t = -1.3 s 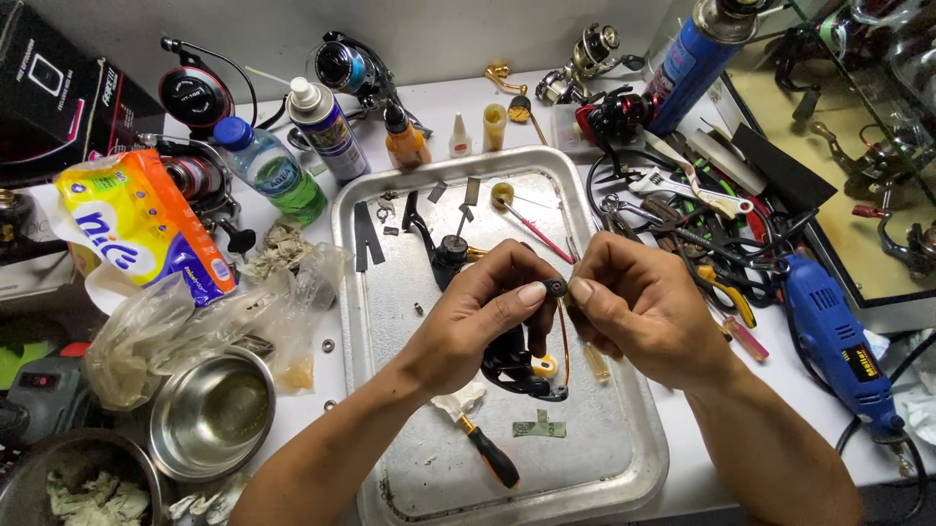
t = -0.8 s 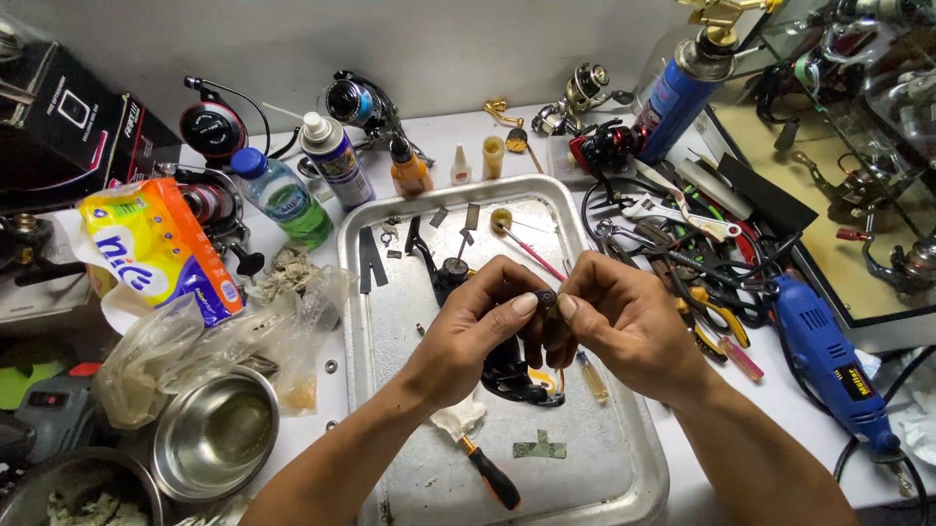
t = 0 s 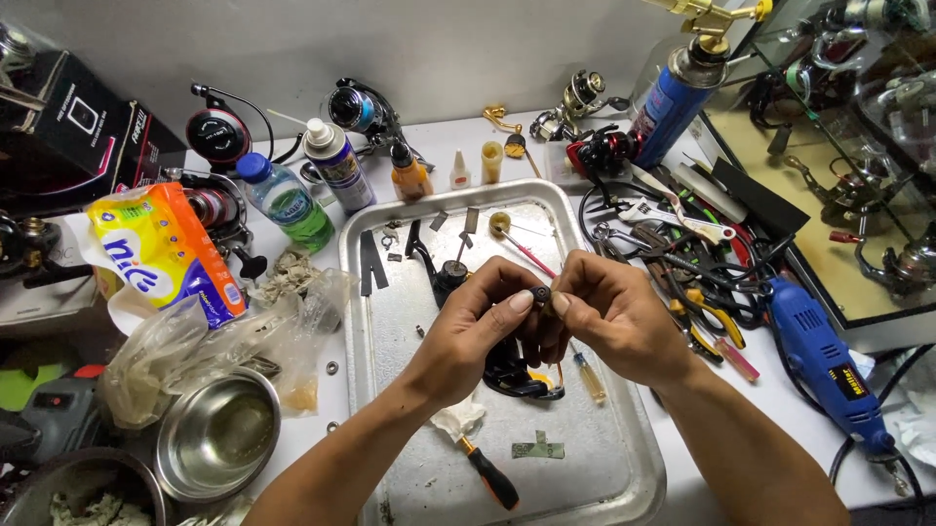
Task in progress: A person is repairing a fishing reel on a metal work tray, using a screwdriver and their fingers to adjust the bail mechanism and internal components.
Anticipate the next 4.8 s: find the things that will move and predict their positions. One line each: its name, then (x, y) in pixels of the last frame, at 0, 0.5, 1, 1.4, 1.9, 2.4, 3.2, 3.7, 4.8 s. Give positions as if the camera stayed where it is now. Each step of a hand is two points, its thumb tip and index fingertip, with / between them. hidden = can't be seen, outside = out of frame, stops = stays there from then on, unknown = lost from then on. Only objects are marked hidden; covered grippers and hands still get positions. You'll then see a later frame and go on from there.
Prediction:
right hand: (551, 297)/(555, 318) (546, 296)/(553, 315) (549, 286)/(552, 306) (557, 282)/(552, 300) (553, 296)/(554, 310) (554, 295)/(551, 311) (552, 290)/(550, 308) (554, 278)/(551, 293) (550, 287)/(549, 300)

